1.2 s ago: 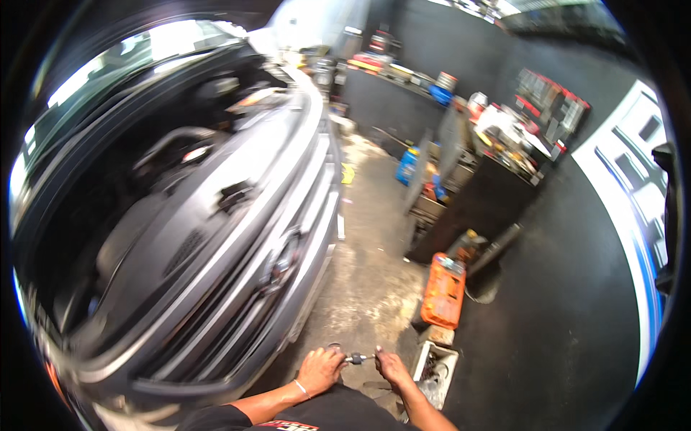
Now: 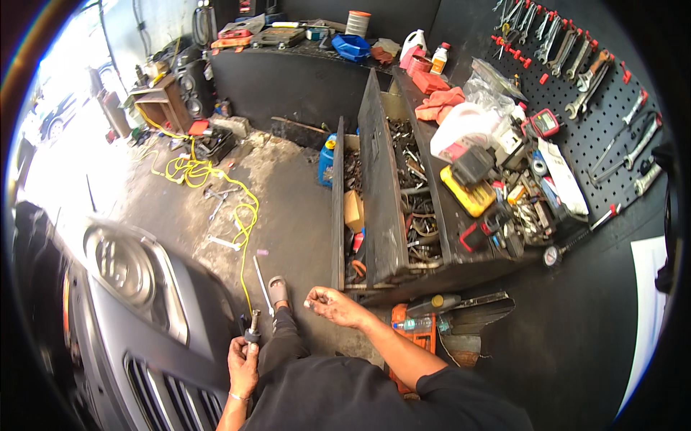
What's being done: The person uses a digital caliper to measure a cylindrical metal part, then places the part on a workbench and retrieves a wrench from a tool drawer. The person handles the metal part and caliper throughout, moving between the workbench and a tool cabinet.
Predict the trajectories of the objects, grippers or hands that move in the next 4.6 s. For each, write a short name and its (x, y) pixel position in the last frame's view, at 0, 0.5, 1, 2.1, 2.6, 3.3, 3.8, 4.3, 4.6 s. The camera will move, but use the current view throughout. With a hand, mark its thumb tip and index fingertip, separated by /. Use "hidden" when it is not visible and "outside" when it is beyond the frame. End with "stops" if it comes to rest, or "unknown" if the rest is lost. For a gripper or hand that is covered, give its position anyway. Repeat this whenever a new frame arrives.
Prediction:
long steel bolt: (254, 325) (271, 144) (284, 114) (364, 92) (376, 89) stops
black rubber bushing: (252, 336) (264, 149) (279, 115) (360, 91) (372, 87) (371, 87) stops
slim steel wrench: hidden hidden hidden (465, 156) (431, 108) (364, 105) stops
orange shop rag: (441, 105) (441, 105) (462, 77) (456, 94) stops
left hand: (255, 344)/(252, 341) (264, 154)/(262, 160) (277, 119)/(272, 120) (355, 88)/(352, 92) (365, 86)/(368, 84) (364, 87)/(365, 81) stops
right hand: (304, 305)/(309, 307) (369, 121)/(378, 118) (469, 62)/(480, 61) (456, 143)/(461, 146) (420, 86)/(429, 94) (366, 91)/(381, 96) (362, 95)/(377, 96) stops

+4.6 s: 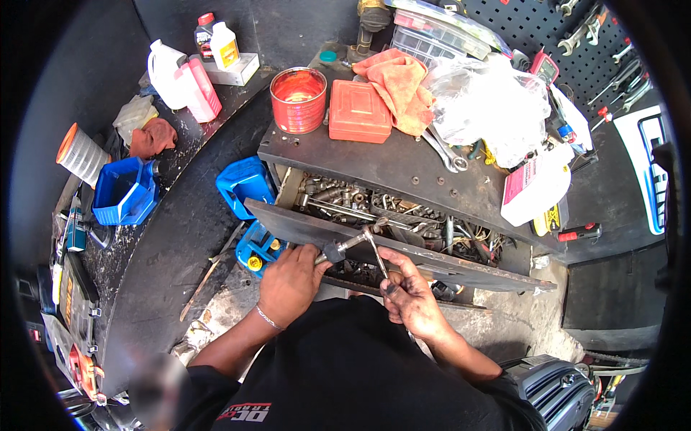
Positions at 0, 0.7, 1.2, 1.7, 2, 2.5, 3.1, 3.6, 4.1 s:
long steel bolt: (343, 247) (321, 295) (325, 297) (332, 251) (343, 268) (372, 238) (440, 174) (416, 154) (414, 158)
black rubber bushing: (334, 252) (313, 306) (315, 303) (322, 259) (330, 272) (357, 244) (457, 180) (474, 181) (472, 180)
slim steel wrench: (390, 284) (377, 293) (426, 216) (450, 145) stops
small metal nut: hidden hidden hidden (356, 233) (374, 258) (449, 209) hidden hidden (489, 180)
left hand: (328, 266)/(313, 256) (307, 351)/(290, 325) (315, 340)/(293, 322) (326, 283)/(304, 278) (329, 286)/(313, 275) (354, 265)/(336, 252) (434, 178)/(429, 165) (398, 160)/(398, 150) (347, 235)/(343, 229)
right hand: (381, 286)/(379, 252) (370, 310)/(354, 265) (417, 214)/(409, 207) (401, 183)/(396, 177) (371, 243)/(373, 249) (450, 219)/(450, 203) (460, 195)/(469, 165) (470, 195)/(479, 167) (448, 321)/(443, 315)

